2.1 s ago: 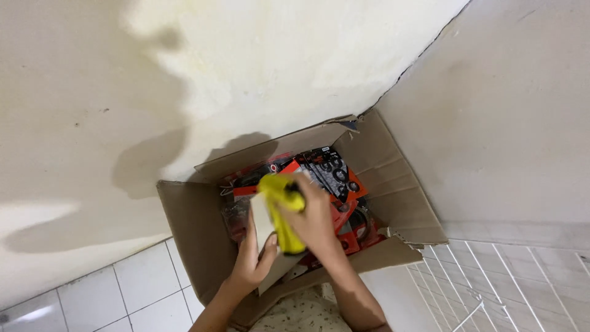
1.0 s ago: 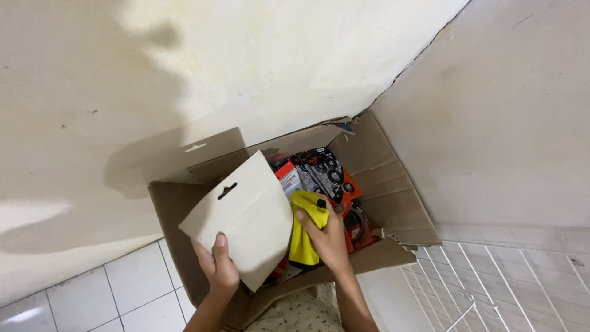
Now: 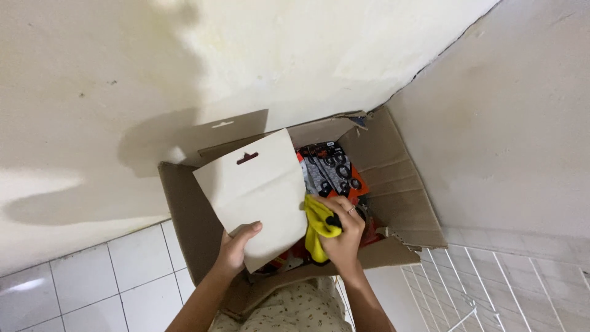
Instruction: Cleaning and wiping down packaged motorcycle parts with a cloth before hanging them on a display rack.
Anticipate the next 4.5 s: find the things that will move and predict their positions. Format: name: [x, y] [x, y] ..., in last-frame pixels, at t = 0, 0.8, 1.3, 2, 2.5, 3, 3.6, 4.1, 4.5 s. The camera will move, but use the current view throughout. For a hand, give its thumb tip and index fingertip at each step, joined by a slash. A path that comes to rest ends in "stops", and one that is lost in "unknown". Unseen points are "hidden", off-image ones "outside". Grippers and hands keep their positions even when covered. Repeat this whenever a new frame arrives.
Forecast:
yellow cleaning cloth: [320, 225] [313, 243] [312, 239] [314, 239] [290, 264] [290, 257] [273, 264] [285, 250] [310, 242]
parts package with cream card backing: [256, 197] [245, 193] [244, 194] [254, 195] [248, 191] [264, 191] [266, 194] [274, 193] [262, 193]
left hand: [256, 226]/[262, 226] [239, 221]/[248, 212] [246, 221]/[254, 218] [256, 222]/[263, 218] [233, 206]/[254, 194] [246, 207]/[260, 199] [229, 213]/[257, 202] [244, 213]/[267, 204] [241, 203]/[266, 195]
right hand: [311, 212]/[314, 197] [303, 235]/[312, 220] [302, 229]/[309, 213] [302, 229]/[310, 214] [293, 247]/[295, 240] [278, 249]/[283, 241] [269, 257]/[265, 244] [273, 245]/[274, 233] [301, 238]/[304, 222]

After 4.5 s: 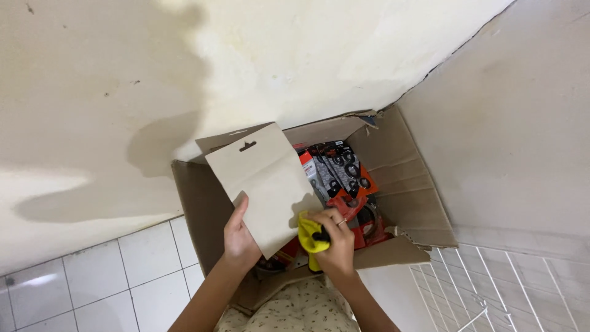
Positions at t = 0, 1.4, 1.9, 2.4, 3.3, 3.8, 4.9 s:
yellow cleaning cloth: [313, 237] [282, 235] [299, 204] [325, 202] [290, 218] [279, 236] [300, 210]
parts package with cream card backing: [265, 188] [274, 197] [269, 199] [268, 201] [267, 216] [283, 213] [280, 237]
left hand: [244, 198]/[269, 190] [244, 207]/[260, 201] [236, 212]/[253, 202] [226, 216]/[257, 210] [231, 221]/[258, 218] [271, 237]/[250, 196] [278, 244]/[263, 213]
right hand: [303, 233]/[306, 217] [282, 227]/[290, 207] [292, 204]/[300, 182] [322, 205]/[340, 167] [276, 225]/[277, 216] [271, 233]/[275, 209] [296, 204]/[297, 190]

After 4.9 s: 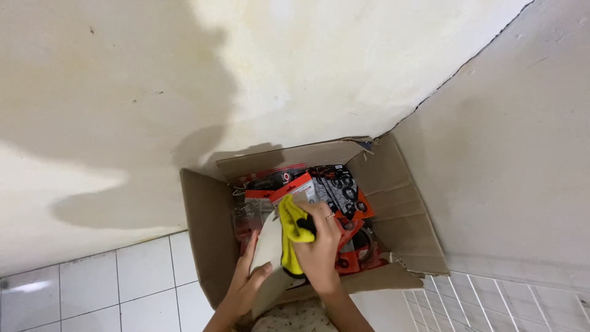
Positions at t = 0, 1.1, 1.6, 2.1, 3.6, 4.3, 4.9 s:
yellow cleaning cloth: [294, 230] [322, 211] [309, 219] [313, 221] [293, 233] [276, 245] [309, 217]
parts package with cream card backing: [273, 256] [289, 248] [280, 249] [288, 256] [281, 233] [262, 235] [272, 241]
left hand: [270, 264]/[257, 231] [281, 267]/[288, 246] [279, 266]/[283, 246] [288, 262]/[266, 214] [286, 262]/[266, 220] [210, 258]/[223, 203] [253, 244]/[248, 212]
right hand: [290, 224]/[292, 210] [319, 211]/[325, 189] [306, 217]/[312, 191] [299, 225]/[298, 218] [275, 238]/[276, 227] [270, 254]/[266, 244] [305, 215]/[311, 193]

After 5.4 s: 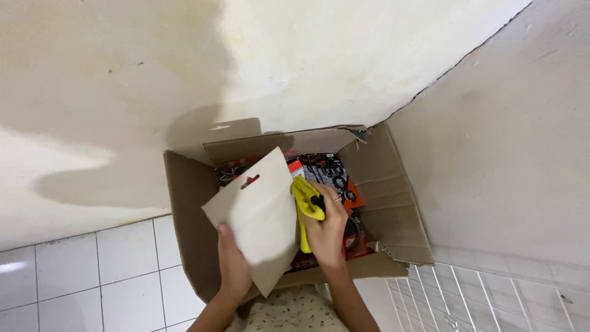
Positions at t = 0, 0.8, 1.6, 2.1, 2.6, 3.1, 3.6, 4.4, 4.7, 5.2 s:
yellow cleaning cloth: [307, 205] [270, 239] [263, 261] [302, 238] [324, 235] [320, 227] [336, 224] [313, 223] [288, 239] [294, 243]
parts package with cream card backing: [258, 219] [267, 218] [236, 205] [240, 210] [261, 221] [271, 228] [283, 237] [281, 244] [291, 223] [297, 231]
left hand: [224, 227]/[240, 219] [220, 243]/[251, 222] [207, 220]/[229, 200] [203, 223]/[229, 202] [228, 218]/[247, 216] [271, 237]/[267, 229] [280, 240]/[278, 228] [289, 256]/[291, 257] [294, 260]/[285, 220] [294, 265]/[295, 253]
right hand: [306, 206]/[308, 183] [276, 225]/[279, 202] [257, 251]/[265, 238] [303, 254]/[313, 235] [315, 224]/[328, 209] [313, 218]/[320, 201] [327, 221]/[336, 201] [300, 216]/[308, 200] [279, 233]/[282, 214] [278, 237]/[280, 223]

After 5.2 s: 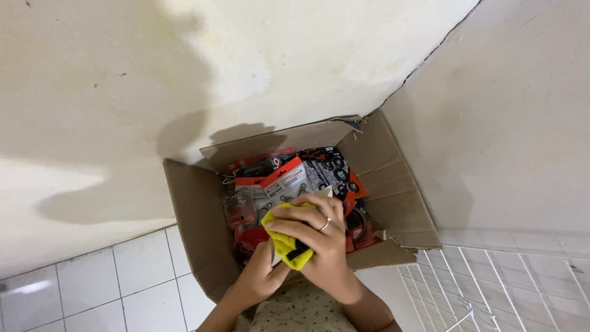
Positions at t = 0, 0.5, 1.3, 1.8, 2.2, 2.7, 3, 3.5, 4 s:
yellow cleaning cloth: [289, 238] [304, 216] [313, 210] [293, 223] [279, 242] [284, 241] [261, 265] [297, 217] [287, 227]
parts package with cream card backing: [297, 226] [280, 241] [283, 250] [279, 254] [289, 246] [277, 257] [257, 213] [271, 228] [274, 235]
left hand: [297, 260]/[297, 248] [292, 257]/[294, 240] [275, 252]/[265, 213] [280, 240]/[269, 200] [291, 261]/[285, 228] [282, 254]/[273, 204] [216, 241]/[247, 230] [243, 238]/[258, 228] [280, 260]/[276, 215]
right hand: [274, 234]/[273, 219] [284, 217]/[291, 202] [300, 203]/[308, 189] [275, 219]/[278, 216] [262, 245]/[261, 233] [265, 253]/[264, 237] [245, 266]/[247, 254] [290, 202]/[298, 197] [279, 214]/[282, 208]

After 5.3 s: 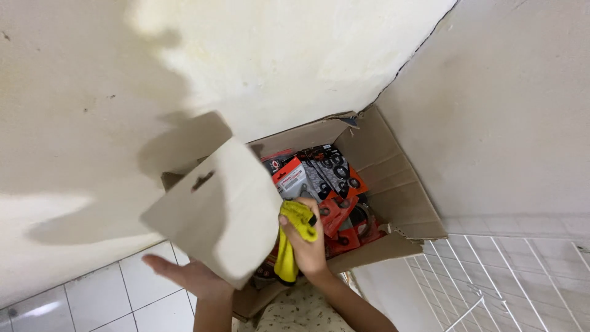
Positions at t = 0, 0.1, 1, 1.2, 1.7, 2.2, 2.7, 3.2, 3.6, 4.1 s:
yellow cleaning cloth: [294, 234] [295, 235] [249, 273] [278, 236] [271, 237] [252, 271] [243, 259] [289, 207] [303, 208] [252, 281]
parts package with cream card backing: [219, 212] [217, 204] [235, 200] [227, 211] [231, 214] [237, 202] [243, 205] [248, 221] [245, 221] [249, 203]
left hand: [150, 257]/[191, 202] [170, 239]/[194, 207] [205, 236]/[239, 218] [196, 249]/[220, 217] [217, 244]/[249, 224] [231, 250]/[256, 230] [219, 265]/[254, 257] [239, 255]/[247, 246] [216, 242]/[238, 234] [226, 243]/[249, 226]
right hand: [282, 220]/[291, 207] [281, 218]/[289, 204] [238, 266]/[239, 255] [274, 218]/[281, 209] [265, 234]/[269, 220] [243, 251]/[247, 236] [226, 253]/[234, 235] [277, 193]/[283, 190] [288, 195]/[290, 189] [242, 266]/[246, 258]

